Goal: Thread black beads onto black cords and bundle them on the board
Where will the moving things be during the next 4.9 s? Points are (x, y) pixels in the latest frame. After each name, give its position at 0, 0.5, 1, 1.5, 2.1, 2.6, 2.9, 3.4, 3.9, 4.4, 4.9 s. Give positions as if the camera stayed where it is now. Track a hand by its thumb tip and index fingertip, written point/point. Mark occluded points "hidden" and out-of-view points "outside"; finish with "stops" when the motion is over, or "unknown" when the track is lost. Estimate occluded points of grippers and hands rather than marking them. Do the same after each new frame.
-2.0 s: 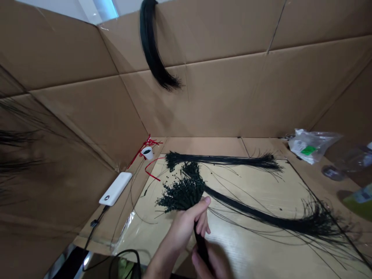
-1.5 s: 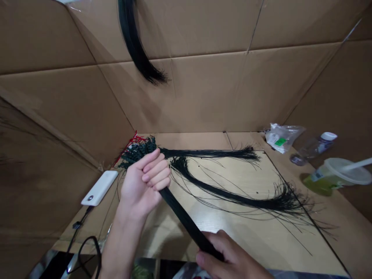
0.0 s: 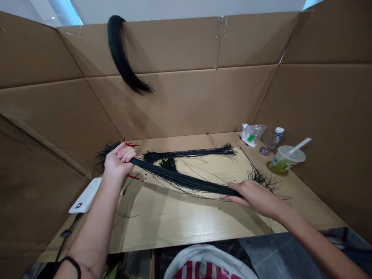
bundle of beaded black cords: (179, 179) (178, 172) (180, 169) (179, 128) (182, 136) (179, 135) stops
bundle of beaded black cords with splayed ends: (169, 165) (169, 165) (169, 165) (169, 165) (169, 165) (169, 165) (193, 166) (194, 176) (189, 179) (190, 177) (191, 176)
left hand: (126, 144)/(117, 153) (115, 129)/(108, 140) (114, 125)/(105, 137) (135, 121)/(137, 123) (154, 134)/(154, 138) (158, 138)/(157, 140) (177, 171)/(181, 165) (182, 186)/(185, 187) (186, 191)/(186, 188) (187, 186)/(187, 187) (190, 190)/(188, 187)
right hand: (225, 197)/(233, 196) (236, 197)/(238, 192) (238, 189)/(235, 185) (215, 130)/(217, 132) (215, 136)/(214, 136) (212, 139)/(212, 136) (206, 177)/(206, 179) (207, 194)/(202, 184) (202, 189)/(197, 192) (201, 189)/(197, 191) (206, 188)/(199, 189)

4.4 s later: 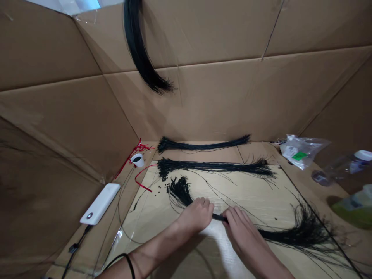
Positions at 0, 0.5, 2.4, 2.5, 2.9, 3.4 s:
bundle of beaded black cords with splayed ends: (221, 219) (223, 217) (240, 155) (235, 152) (222, 161) (216, 164)
left hand: (208, 211)/(208, 211) (213, 220)/(211, 214) (186, 153)/(168, 156) (188, 153)/(172, 155) (194, 163)/(186, 159) (194, 165)/(190, 164)
right hand: (228, 221)/(223, 223) (235, 221)/(225, 219) (310, 167)/(306, 174) unknown

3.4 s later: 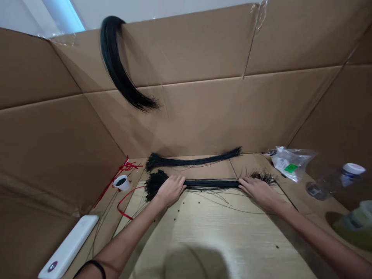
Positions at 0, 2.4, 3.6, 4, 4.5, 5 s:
left hand: (187, 186)/(183, 185) (217, 246)/(208, 251) (216, 245)/(208, 249) (215, 244)/(208, 249) (120, 239)/(121, 239) (107, 249)/(110, 252)
right hand: (241, 186)/(240, 184) (219, 241)/(219, 243) (217, 239)/(218, 242) (219, 240)/(219, 242) (218, 242)/(220, 244) (217, 241)/(218, 247)

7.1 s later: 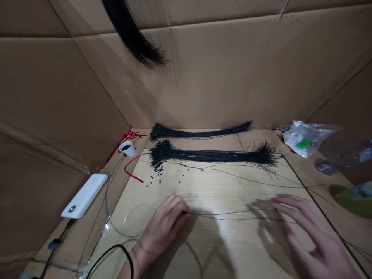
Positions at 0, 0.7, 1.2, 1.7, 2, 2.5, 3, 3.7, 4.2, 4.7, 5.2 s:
few loose black cords with beads: (189, 212) (212, 180) (218, 174) (214, 182) (214, 182) (217, 183) (215, 184) (215, 185) (212, 188) (211, 192) (211, 192)
left hand: (188, 213)/(190, 218) (185, 166)/(189, 165) (188, 168)/(189, 169) (212, 184)/(212, 181) (209, 181)/(208, 180) (207, 185)/(210, 186) (204, 185)/(209, 185) (207, 181)/(208, 180) (201, 185)/(211, 181) (205, 182)/(207, 182) (209, 183)/(209, 179)
right hand: (277, 222)/(265, 205) (216, 182)/(213, 192) (223, 177)/(220, 185) (217, 184)/(216, 194) (218, 183)/(216, 193) (219, 184)/(221, 195) (216, 187)/(220, 198) (216, 188)/(216, 199) (213, 190)/(215, 200) (209, 196)/(218, 210) (210, 196)/(217, 209)

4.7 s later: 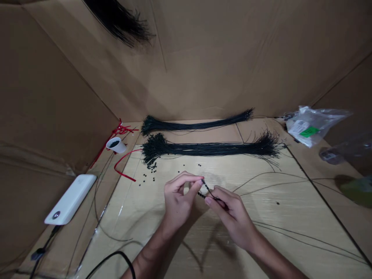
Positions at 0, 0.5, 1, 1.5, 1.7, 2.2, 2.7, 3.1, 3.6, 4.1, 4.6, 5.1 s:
few loose black cords with beads: (208, 193) (209, 193) (216, 185) (213, 186) (214, 186) (212, 187) (214, 184) (211, 185) (211, 188) (213, 189) stops
left hand: (202, 182)/(203, 182) (206, 183)/(206, 178) (202, 183)/(207, 178) (208, 183)/(210, 186) (211, 185)/(212, 185) (211, 186)/(213, 189) (202, 178)/(206, 173) (210, 187)/(210, 174) (218, 192)/(214, 182) (211, 185)/(210, 184) (208, 184)/(208, 185) (224, 198)/(220, 189)
right hand: (207, 197)/(217, 212) (208, 197)/(215, 211) (216, 187)/(219, 200) (212, 192)/(217, 204) (211, 191)/(215, 203) (211, 193)/(216, 205) (213, 189)/(221, 203) (210, 191)/(215, 204) (211, 193)/(212, 203) (210, 193)/(214, 205) (209, 194)/(218, 208) (214, 196)/(209, 199)

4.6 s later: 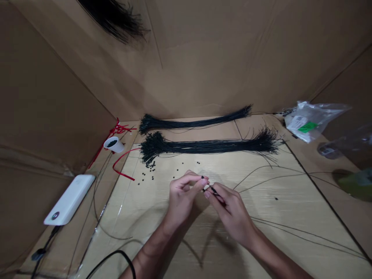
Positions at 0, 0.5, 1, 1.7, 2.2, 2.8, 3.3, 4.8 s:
few loose black cords with beads: (209, 188) (211, 190) (208, 191) (207, 190) (207, 191) (209, 200) (207, 199) (207, 186)
left hand: (207, 181)/(207, 182) (222, 195)/(218, 186) (217, 194)/(216, 190) (213, 192)/(211, 193) (212, 195)/(212, 195) (215, 204)/(213, 202) (211, 207)/(211, 203) (158, 140)/(162, 141)
right hand: (207, 192)/(217, 205) (212, 193)/(208, 197) (212, 195)/(212, 202) (214, 191)/(213, 198) (214, 193)/(212, 199) (215, 198)/(221, 210) (215, 201)/(219, 210) (213, 188)/(215, 199)

